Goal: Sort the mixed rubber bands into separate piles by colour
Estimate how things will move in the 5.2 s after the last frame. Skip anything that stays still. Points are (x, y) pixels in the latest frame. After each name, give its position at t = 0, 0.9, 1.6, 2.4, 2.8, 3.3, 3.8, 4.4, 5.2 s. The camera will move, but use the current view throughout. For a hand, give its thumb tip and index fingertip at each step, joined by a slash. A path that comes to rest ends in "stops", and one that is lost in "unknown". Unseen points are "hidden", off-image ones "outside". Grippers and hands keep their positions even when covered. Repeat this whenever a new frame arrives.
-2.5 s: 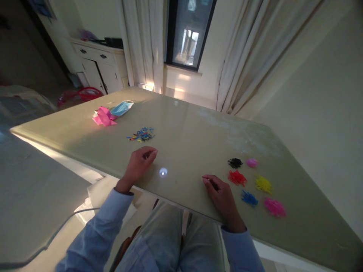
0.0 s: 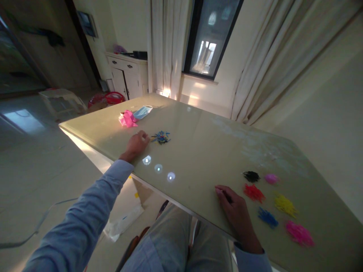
red rubber band: hidden (223, 193) (242, 185) (253, 188) hidden hidden hidden hidden hidden
left hand: (148, 138)/(147, 137) (228, 196)/(219, 198) (246, 189)/(237, 191) (251, 186)/(251, 189) (222, 178)/(223, 176) (195, 188)/(194, 191) stops
right hand: (218, 189)/(215, 189) (218, 191)/(212, 189) (217, 193)/(214, 197) (214, 194)/(211, 195) (216, 193)/(211, 192) (191, 164)/(188, 158) (168, 142)/(166, 139) (166, 139)/(165, 141) (185, 145)/(184, 147)

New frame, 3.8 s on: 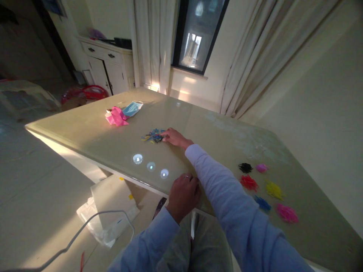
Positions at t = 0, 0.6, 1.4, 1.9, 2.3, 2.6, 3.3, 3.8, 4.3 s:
black rubber band: hidden hidden (183, 140) (243, 178) (250, 177) (259, 178) (247, 168) hidden hidden
left hand: (197, 185)/(196, 186) (196, 186)/(196, 186) (197, 184)/(195, 185) (196, 184)/(195, 182) (196, 183)/(194, 181) (198, 183)/(194, 182) (196, 181)/(192, 179) (197, 179)/(193, 179) (156, 138)/(150, 133)
right hand: (163, 140)/(161, 137) (162, 136)/(160, 139) (184, 142)/(183, 144) (246, 183)/(239, 183) (253, 182)/(245, 182) (263, 185)/(255, 186) (248, 170)/(245, 171) (236, 188)/(232, 187) (227, 190)/(222, 190)

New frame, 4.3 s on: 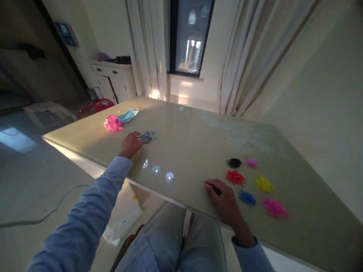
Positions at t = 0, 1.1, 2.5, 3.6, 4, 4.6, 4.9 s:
black rubber band: hidden hidden hidden (209, 172) (233, 160) hidden hidden
left hand: (145, 140)/(141, 136) (145, 140)/(146, 141) (141, 136)/(141, 139) (207, 169)/(208, 170) (232, 160)/(233, 162) (236, 159)/(236, 162) (221, 159)/(223, 160)

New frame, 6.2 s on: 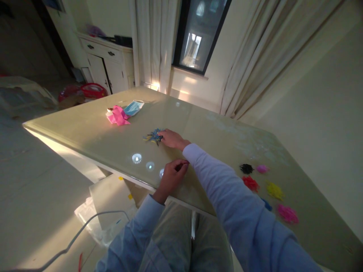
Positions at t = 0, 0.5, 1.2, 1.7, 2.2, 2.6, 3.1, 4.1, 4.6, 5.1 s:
black rubber band: hidden hidden (189, 153) (245, 186) (261, 181) (254, 164) hidden hidden hidden hidden
left hand: (187, 164)/(190, 165) (186, 163)/(189, 164) (188, 165)/(189, 164) (190, 167)/(186, 165) (190, 167)/(186, 164) (190, 166)/(186, 164) (190, 166)/(186, 164) (161, 140)/(157, 132) (161, 139)/(160, 137) (159, 137)/(158, 137)
right hand: (162, 139)/(158, 137) (161, 136)/(160, 139) (192, 156)/(192, 153) (249, 193)/(242, 188) (268, 188)/(259, 185) (256, 167)/(253, 167) (253, 168)/(249, 167) (226, 189)/(221, 187) stops

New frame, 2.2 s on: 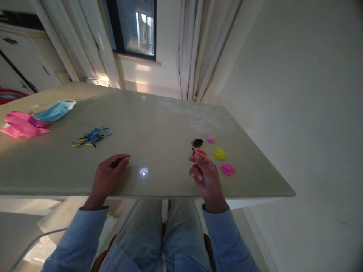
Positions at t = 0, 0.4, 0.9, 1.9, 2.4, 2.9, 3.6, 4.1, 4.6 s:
black rubber band: (193, 150) (202, 138) hidden hidden hidden hidden hidden hidden hidden
blue rubber band: hidden hidden hidden hidden hidden hidden hidden (144, 153) (176, 155)
left hand: (129, 159)/(130, 157) (130, 159)/(130, 157) (129, 158)/(130, 158) (96, 139)/(91, 132) (99, 139)/(101, 137) (96, 138)/(98, 138) (86, 136)/(90, 137) (139, 151)/(142, 153) (175, 157)/(176, 158)
right hand: (197, 155)/(194, 154) (204, 139)/(202, 140) (202, 141)/(199, 141) (173, 168)/(170, 168) stops

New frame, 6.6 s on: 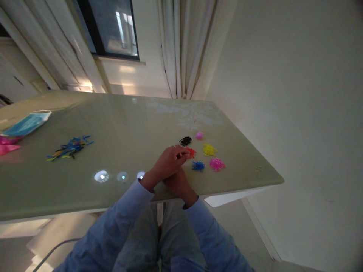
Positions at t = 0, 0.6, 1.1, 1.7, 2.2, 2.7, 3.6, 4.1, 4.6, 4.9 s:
blue rubber band: hidden hidden hidden hidden hidden (114, 149) (158, 156) (199, 160) hidden hidden
left hand: (187, 155)/(190, 156) (126, 171)/(129, 174) (124, 180)/(125, 187) (132, 185)/(134, 186) (131, 181)/(134, 182) (128, 176)/(131, 179) (127, 172)/(128, 177) stops

